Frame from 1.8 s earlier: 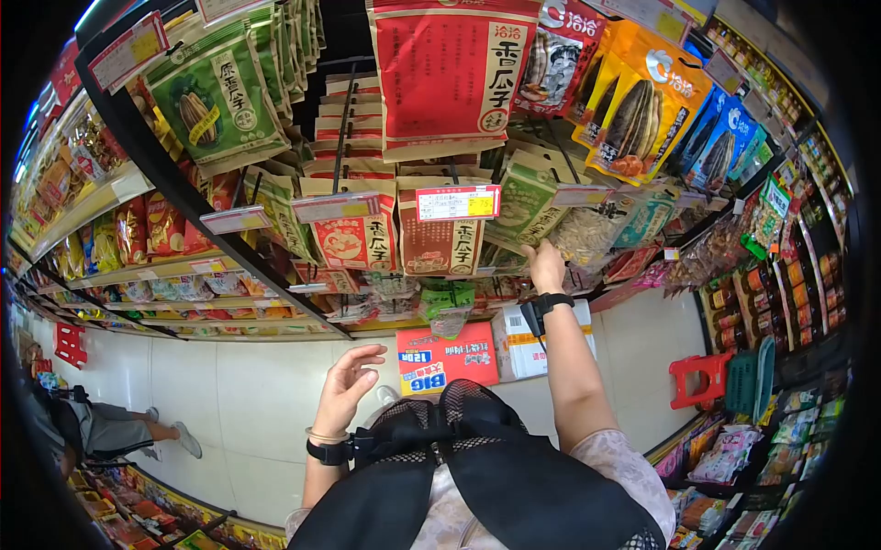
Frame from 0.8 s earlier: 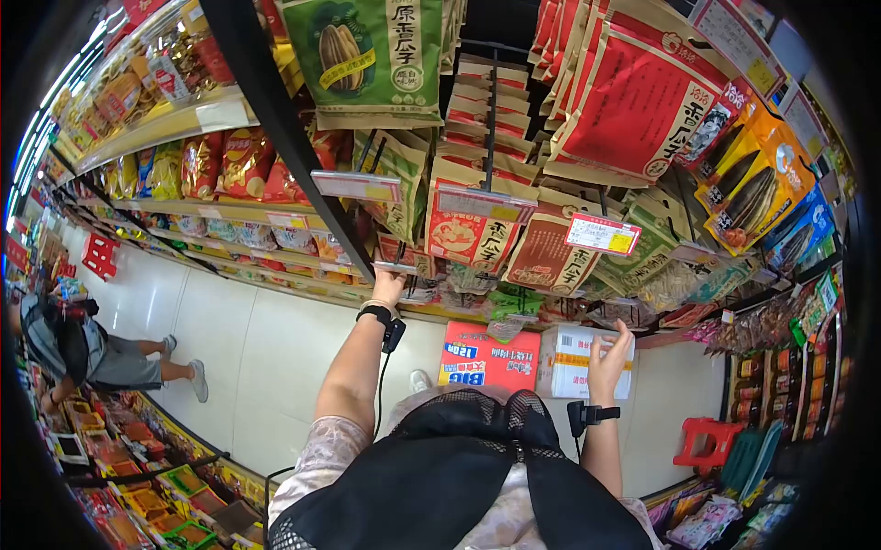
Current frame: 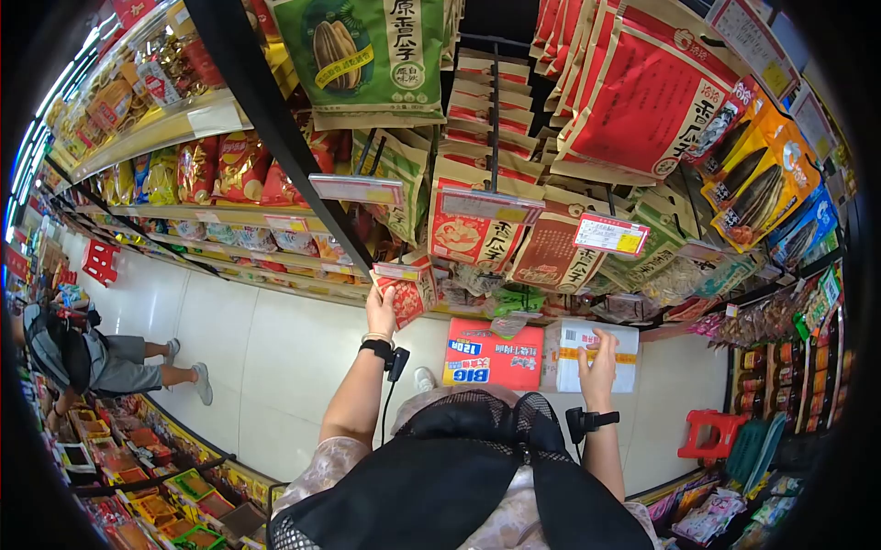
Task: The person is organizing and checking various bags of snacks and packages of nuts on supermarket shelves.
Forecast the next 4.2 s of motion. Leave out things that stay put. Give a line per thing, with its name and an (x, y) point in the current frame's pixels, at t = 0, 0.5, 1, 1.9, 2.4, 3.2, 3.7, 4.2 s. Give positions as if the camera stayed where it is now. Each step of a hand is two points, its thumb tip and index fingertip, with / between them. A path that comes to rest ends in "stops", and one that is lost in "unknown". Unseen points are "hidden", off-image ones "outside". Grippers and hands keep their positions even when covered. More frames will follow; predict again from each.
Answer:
small red and tan sunflower seed bag: (407, 291) (440, 360) (483, 379) (471, 376) (409, 318) (404, 274) (401, 275) (411, 259)
left hand: (391, 285)/(391, 277) (411, 341)/(414, 333) (437, 350)/(444, 335) (429, 344)/(439, 334) (389, 299)/(397, 299) (385, 259)/(392, 258) (385, 258)/(391, 260) (406, 259)/(399, 260)
right hand: (584, 348)/(596, 328) (515, 363)/(515, 337) (500, 330)/(479, 335) (484, 323)/(471, 329) (489, 333)/(487, 314) (511, 346)/(509, 335) (515, 352)/(514, 341) (531, 353)/(530, 345)

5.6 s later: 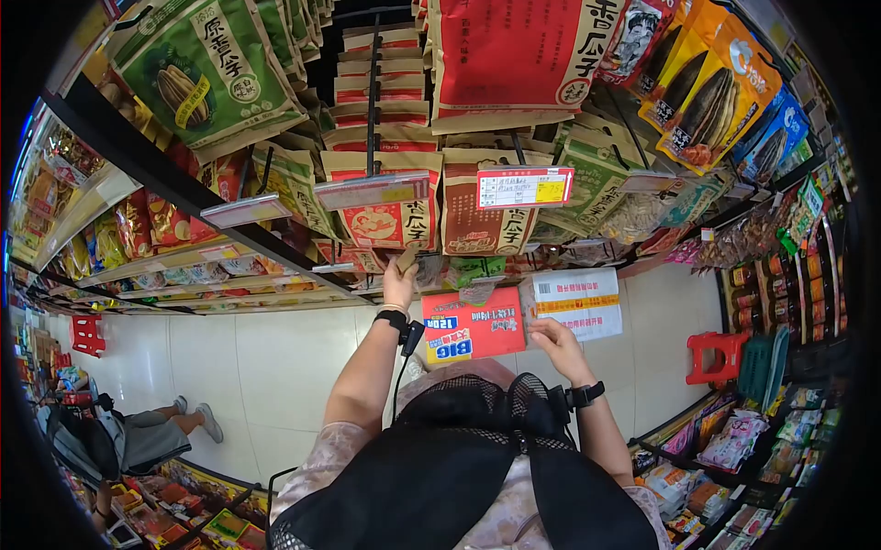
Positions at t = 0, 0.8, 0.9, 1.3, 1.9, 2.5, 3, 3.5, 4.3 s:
clear sunflower seed bag with cream and red top: (407, 261) (419, 329) (417, 330) (409, 332) (350, 353) (363, 344) (419, 336) (417, 323) (427, 291)
left hand: (415, 262)/(405, 248) (385, 318)/(380, 317) (379, 320)/(376, 319) (364, 332)/(356, 317) (361, 374)/(371, 312) (365, 350)/(389, 320) (397, 337)/(378, 313) (412, 319)/(402, 305) (418, 277)/(409, 261)
right hand: (534, 332)/(531, 323) (490, 339)/(487, 321) (479, 345)/(475, 316) (449, 369)/(431, 321) (429, 408)/(403, 344) (437, 420)/(406, 346) (458, 370)/(430, 318) (493, 332)/(487, 308) (524, 336)/(521, 319)

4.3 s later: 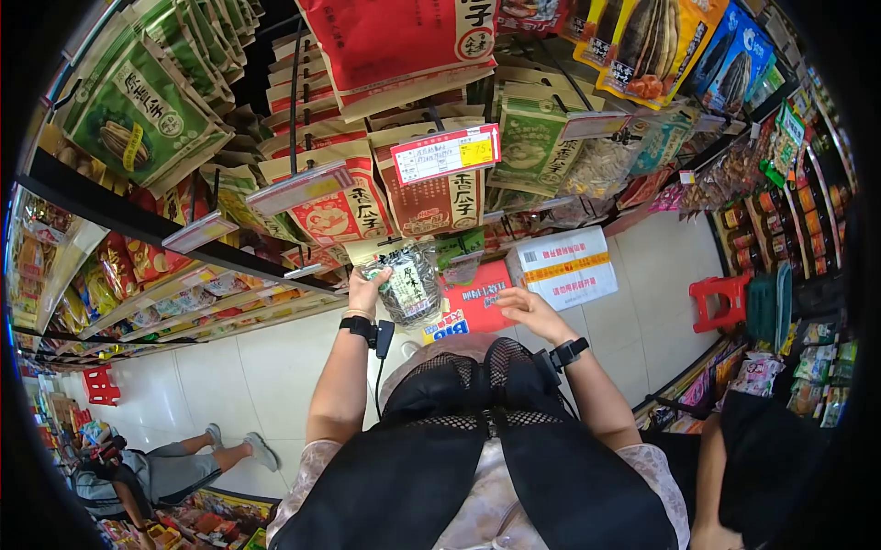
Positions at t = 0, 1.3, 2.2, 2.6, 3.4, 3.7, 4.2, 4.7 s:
clear sunflower seed bag with cream and red top: (401, 278) (400, 278) (402, 263) (395, 254) hidden hidden hidden hidden
clear peanut bag with green bottom: hidden hidden hidden hidden hidden hidden (574, 210) (598, 242)
left hand: (389, 266)/(378, 252) (390, 266)/(377, 253) (387, 243)/(371, 231) (384, 241)/(365, 229) (394, 348)/(382, 344) (438, 356)/(422, 352) (453, 360)/(436, 354) (528, 299)/(514, 289)
right hand: (504, 309)/(499, 292) (516, 306)/(512, 291) (519, 315)/(516, 298) (528, 317)/(526, 299) (579, 189)/(580, 192) (568, 184)/(568, 187) (586, 184)/(581, 182) (614, 206)/(607, 214)

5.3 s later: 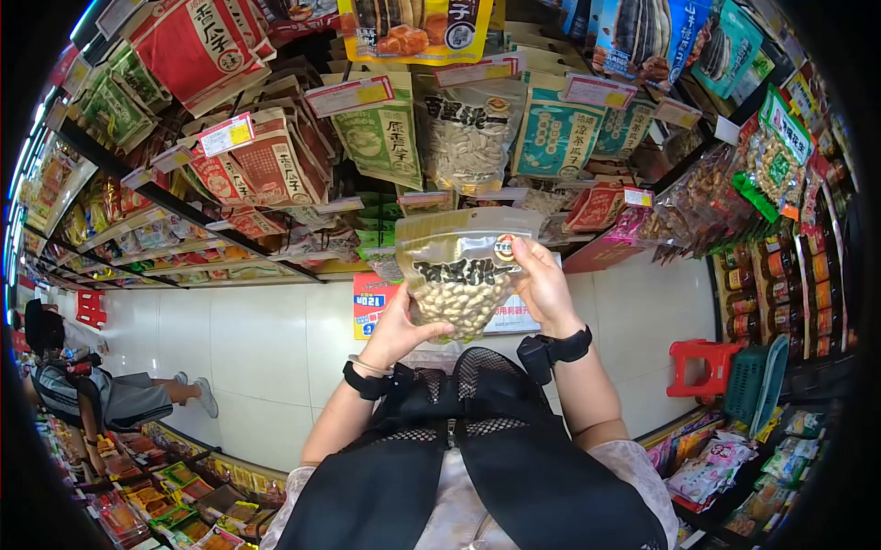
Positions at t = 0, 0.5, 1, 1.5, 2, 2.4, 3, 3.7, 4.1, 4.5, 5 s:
clear peanut bag with green bottom: (461, 272) (423, 271) (428, 263) (413, 263) (402, 261) (418, 256) (412, 243) (516, 246) (522, 245) (515, 238) (506, 230)
left hand: (452, 327)/(431, 273) (411, 303)/(396, 268) (407, 295)/(400, 262) (385, 290)/(390, 257) (385, 295)/(376, 259) (401, 290)/(390, 256) (410, 288)/(389, 251) (481, 362)/(504, 293) (482, 354)/(501, 285) (482, 359)/(497, 281) (470, 362)/(484, 286)
right hand: (519, 237)/(498, 239) (453, 302)/(454, 243) (453, 322)/(457, 256) (448, 303)/(441, 262) (450, 292)/(446, 267) (472, 288)/(477, 241) (453, 292)/(480, 226) (524, 238)/(472, 225) (514, 236)/(469, 230) (521, 229)/(470, 221) (505, 221)/(441, 231)

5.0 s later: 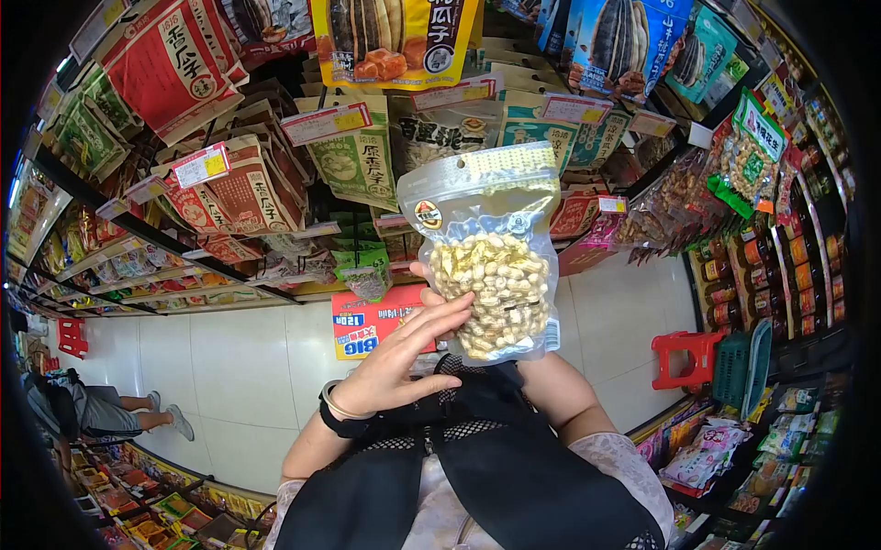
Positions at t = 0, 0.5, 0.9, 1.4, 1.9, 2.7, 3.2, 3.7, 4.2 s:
clear peanut bag with green bottom: (489, 254) (486, 253) (491, 253) (415, 267) (402, 269) (413, 265) (409, 257) (405, 260) (393, 265)
left hand: (464, 385)/(472, 312) (452, 365)/(448, 297) (455, 368)/(450, 298) (433, 352)/(413, 291) (425, 350)/(402, 292) (407, 326)/(400, 279) (388, 311)/(396, 275) (383, 317)/(397, 277) (381, 324)/(394, 281)
right hand: (486, 244)/(424, 257) (471, 255)/(413, 265) (485, 249)/(422, 262) (455, 293)/(480, 233) (445, 321)/(473, 240) (469, 287)/(472, 243) (467, 284)/(461, 243) (458, 301)/(452, 254) (453, 313)/(440, 263)

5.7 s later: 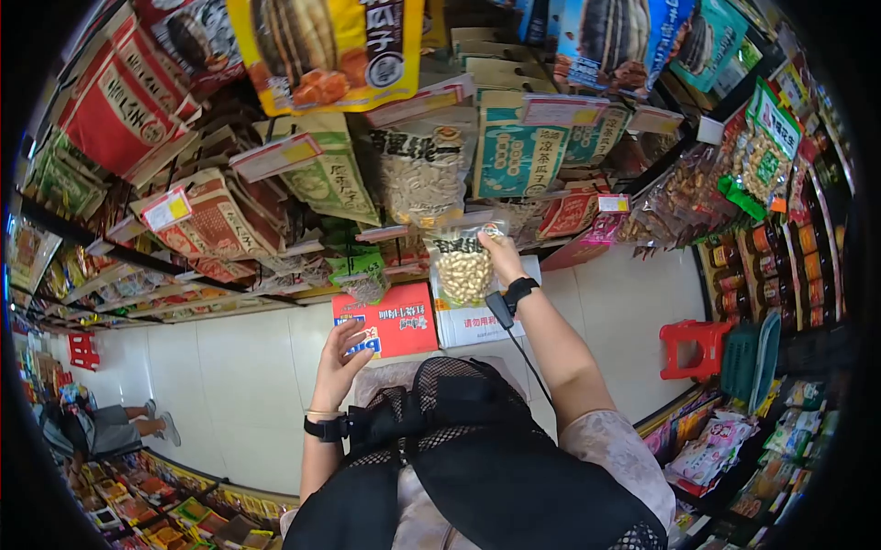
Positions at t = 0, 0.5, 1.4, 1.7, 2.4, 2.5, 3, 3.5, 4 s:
clear peanut bag with green bottom: (464, 258) (473, 257) (474, 237) (468, 232) stops
clear peanut bag with pink bottom: hidden (519, 219) (519, 219) (519, 219) (513, 223) (510, 222) (518, 223) (540, 226) (534, 288)
left hand: (370, 351)/(355, 319) (375, 330)/(363, 299) (390, 318)/(381, 291) unknown
right hand: (479, 231)/(476, 244) (479, 232)/(475, 243) (472, 210)/(473, 209) (492, 213)/(497, 204) (532, 199)/(536, 192) (529, 196)/(530, 191) (534, 199)/(540, 197) (564, 206)/(558, 206) (578, 262)/(568, 262)

